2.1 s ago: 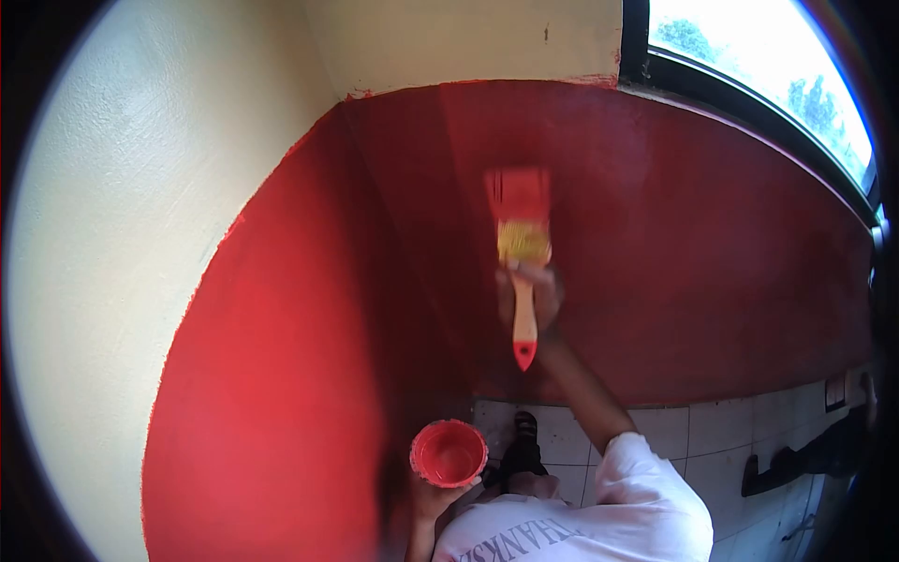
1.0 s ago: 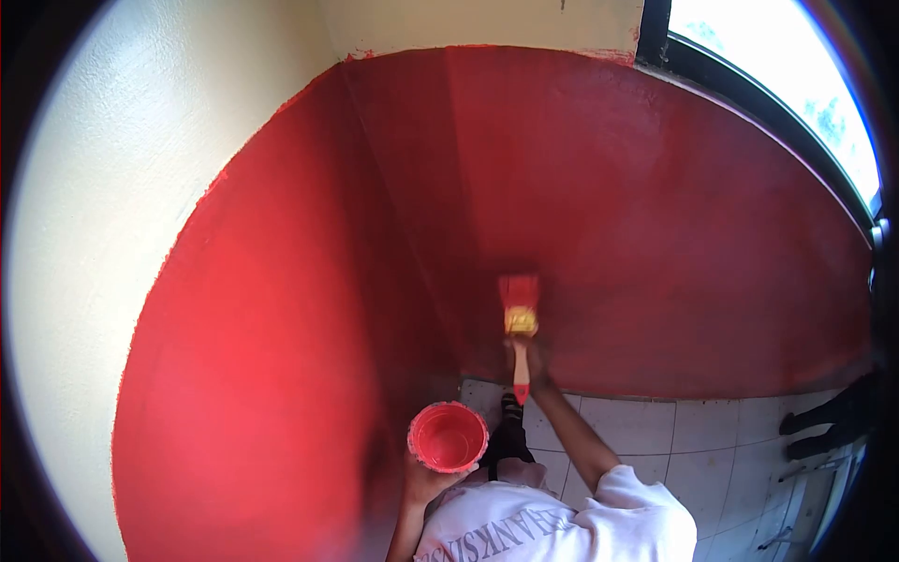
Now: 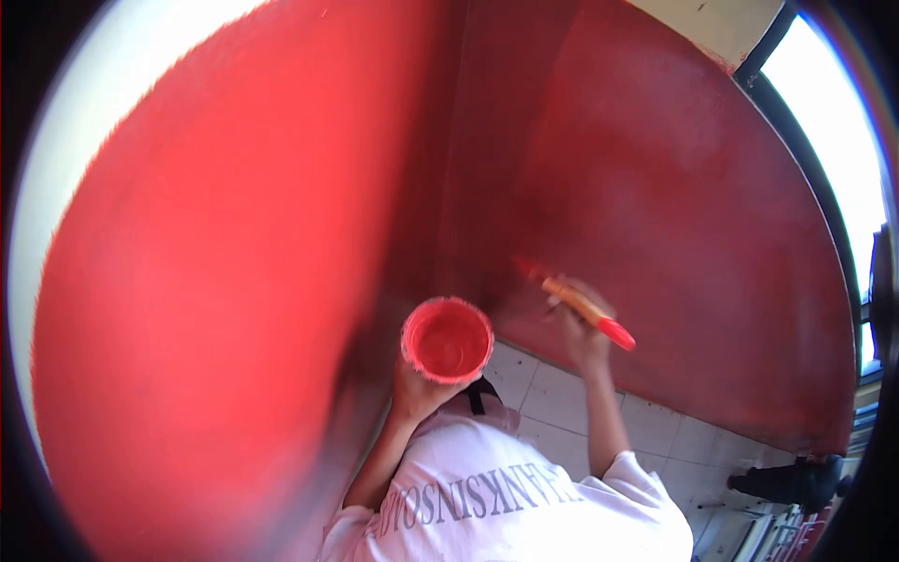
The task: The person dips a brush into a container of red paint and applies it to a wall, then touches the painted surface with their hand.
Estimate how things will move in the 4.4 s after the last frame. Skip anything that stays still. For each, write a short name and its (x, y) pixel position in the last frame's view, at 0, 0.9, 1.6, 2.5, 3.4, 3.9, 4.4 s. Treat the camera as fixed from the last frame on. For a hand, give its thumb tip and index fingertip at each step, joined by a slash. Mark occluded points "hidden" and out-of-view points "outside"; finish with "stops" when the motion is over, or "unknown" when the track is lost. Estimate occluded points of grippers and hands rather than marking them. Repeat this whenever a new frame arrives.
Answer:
paintbrush with red-tipped wooden handle: (573, 299) (485, 319) (444, 362) (434, 375) (440, 356) stops
small red paint container: (447, 340) (434, 344) (428, 368) (419, 375) (434, 367) stops
left hand: (480, 375)/(440, 311) (465, 375)/(413, 313) (455, 392)/(400, 341) (448, 397)/(398, 347) (477, 393)/(429, 337) stops
right hand: (552, 302)/(557, 280) (469, 330)/(474, 308) (429, 378)/(430, 360) (418, 389)/(417, 371) (436, 371)/(439, 352) (430, 372)/(424, 353) (432, 372)/(437, 357)

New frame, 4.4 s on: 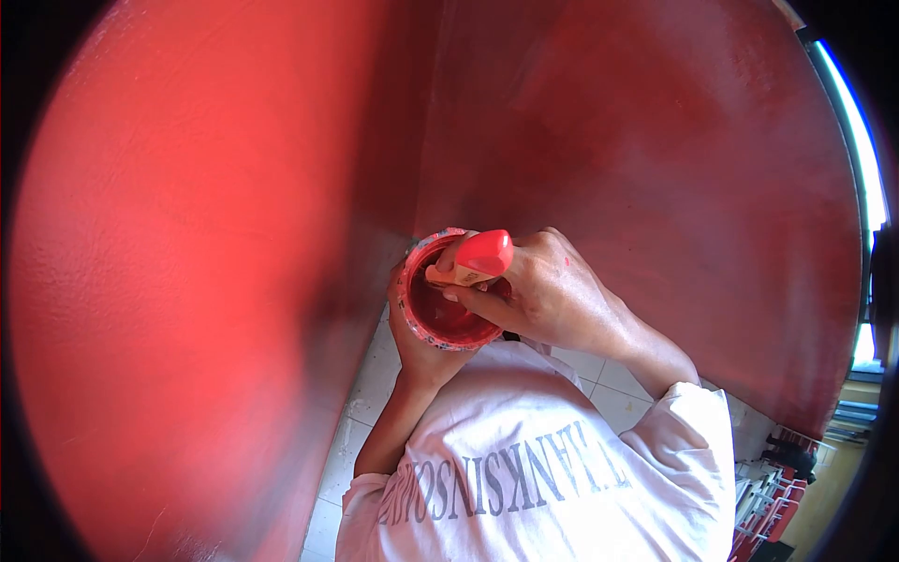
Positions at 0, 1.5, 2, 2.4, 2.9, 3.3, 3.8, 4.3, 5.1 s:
paintbrush with red-tipped wooden handle: (464, 266) hidden hidden outside hidden hidden hidden outside (562, 76)
small red paint container: (454, 291) (436, 285) (438, 273) (441, 270) (442, 277) (442, 283) (443, 290) (443, 292) (448, 261)
left hand: (506, 327)/(436, 255) (481, 318)/(421, 255) (482, 312)/(424, 249) (486, 311)/(425, 245) unknown

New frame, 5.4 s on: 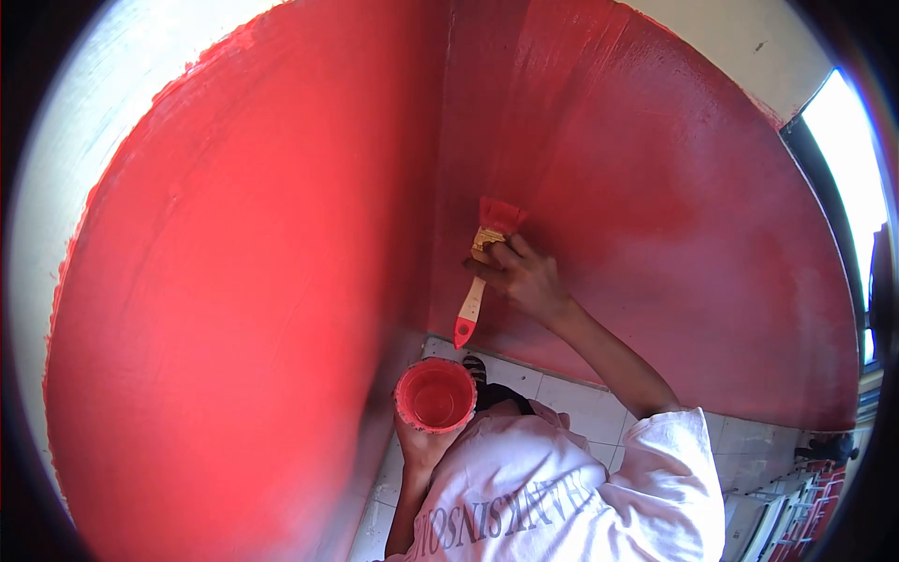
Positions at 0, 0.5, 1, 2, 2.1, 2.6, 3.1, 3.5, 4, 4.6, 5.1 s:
paintbrush with red-tipped wooden handle: (483, 260) (485, 291) (505, 246) (545, 130) (554, 115) (685, 45) (554, 109) (547, 92) (549, 110) (531, 202) (576, 200)
small red paint container: (435, 395) (429, 387) (429, 388) (427, 388) (428, 389) (430, 388) (427, 388) (428, 389) (437, 387) (458, 390) (449, 392)
left hand: (470, 412)/(424, 373) (459, 404)/(420, 366) (461, 408)/(419, 368) (460, 407)/(416, 368) (462, 409)/(419, 368) (463, 409)/(415, 369) (463, 412)/(425, 370) (463, 412)/(424, 370) (475, 417)/(423, 355) (501, 428)/(450, 355) (494, 429)/(445, 353)
right hand: (494, 274)/(471, 260) (495, 295)/(473, 283) (508, 247)/(488, 219) (548, 138)/(515, 92) (554, 126)/(522, 79) (609, 51)/outside (560, 127)/(514, 98) (560, 111)/(512, 81) (559, 131)/(519, 106) (538, 219)/(512, 202) (574, 209)/(552, 191)

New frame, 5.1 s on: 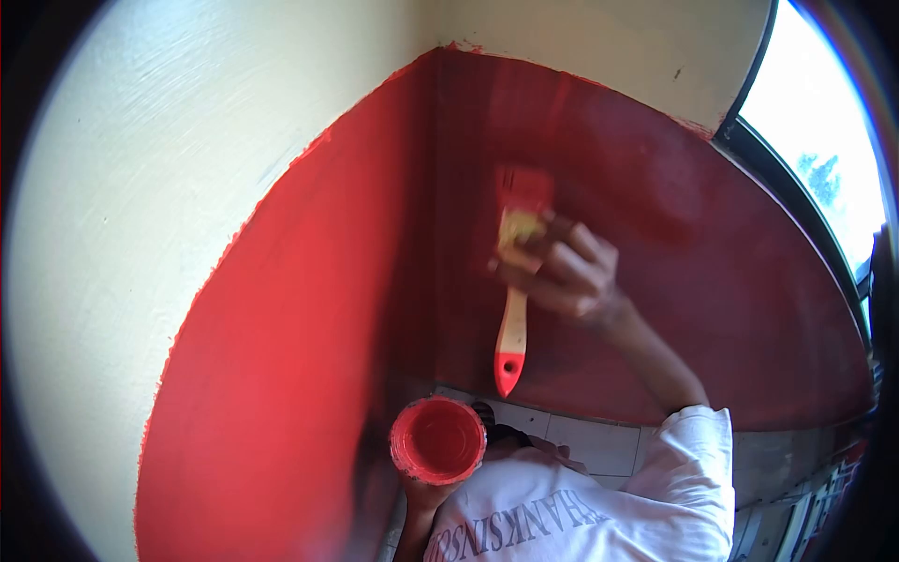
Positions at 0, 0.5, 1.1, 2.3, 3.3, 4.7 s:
paintbrush with red-tipped wooden handle: (518, 261) (532, 176) (524, 217) (489, 195) (468, 269) (544, 396)
small red paint container: (438, 441) (432, 441) (439, 439) (437, 447) (434, 446) (455, 424)
left hand: (483, 468)/(431, 408) (472, 468)/(422, 411) (480, 466)/(430, 413) (473, 471)/(428, 421) (468, 472)/(420, 424) (494, 450)/(427, 397)
right hand: (521, 268)/(494, 260) (540, 186)/(507, 172) (533, 230)/(508, 218) (507, 200)/(466, 192) (483, 273)/(454, 262) (524, 420)/(517, 386)

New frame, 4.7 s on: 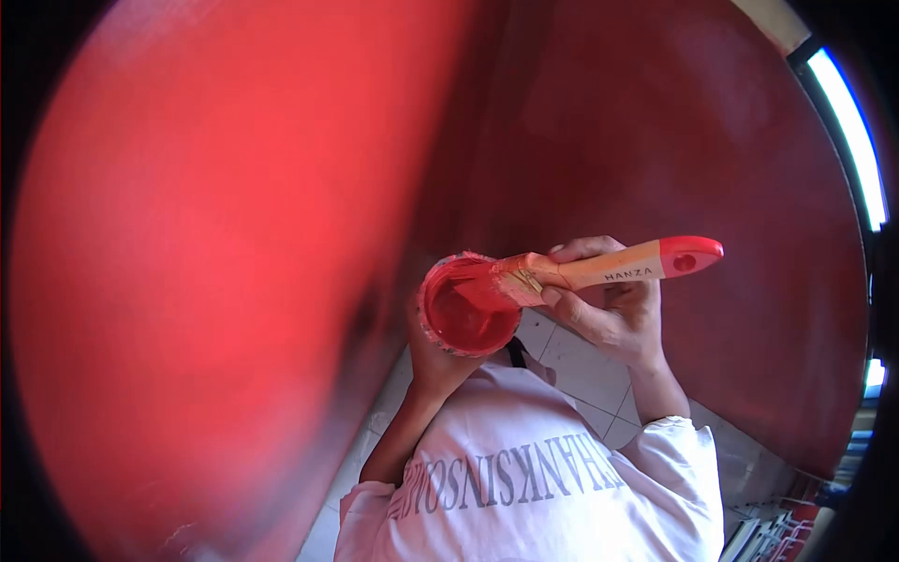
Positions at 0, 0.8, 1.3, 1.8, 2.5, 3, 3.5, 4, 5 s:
paintbrush with red-tipped wooden handle: (579, 273) (507, 284) (507, 285) (541, 258) (600, 100) (565, 48) (556, 39) (551, 38) (529, 129)
small red paint container: (469, 305) (488, 304) (487, 307) (487, 299) (474, 315) stops
left hand: (507, 339)/(441, 272) (526, 348)/(465, 261) (524, 342)/(463, 264) (525, 319)/(465, 267) (507, 342)/(469, 293) (501, 336)/(463, 293) (503, 335)/(471, 290) (504, 341)/(470, 295) (500, 341)/(460, 297)
right hand: (554, 298)/(550, 256) (507, 304)/(513, 288) (505, 308)/(500, 291) (552, 254)/(541, 241) (590, 97)/(588, 70) (579, 59)/(548, 42) (571, 55)/(544, 38) (568, 55)/(538, 36) (544, 144)/(521, 125)

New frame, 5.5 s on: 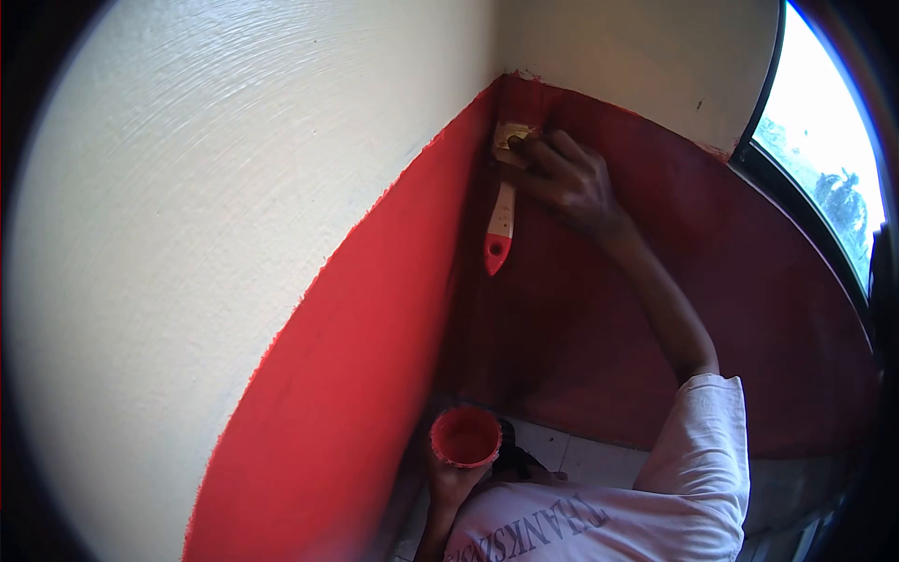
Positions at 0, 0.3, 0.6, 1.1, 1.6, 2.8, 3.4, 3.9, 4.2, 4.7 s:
paintbrush with red-tipped wooden handle: (508, 162) (518, 215) (513, 168) (509, 234) (508, 261) (525, 218) (510, 258) (504, 274) (503, 225) (525, 219)
right hand: (531, 174)/(503, 163) (535, 213)/(509, 205) (532, 174)/(504, 163) (529, 234)/(503, 229) (511, 258)/(494, 240) (520, 216)/(506, 192) (515, 250)/(497, 227) (510, 269)/(493, 251) (518, 222)/(494, 205) (524, 219)/(508, 199)

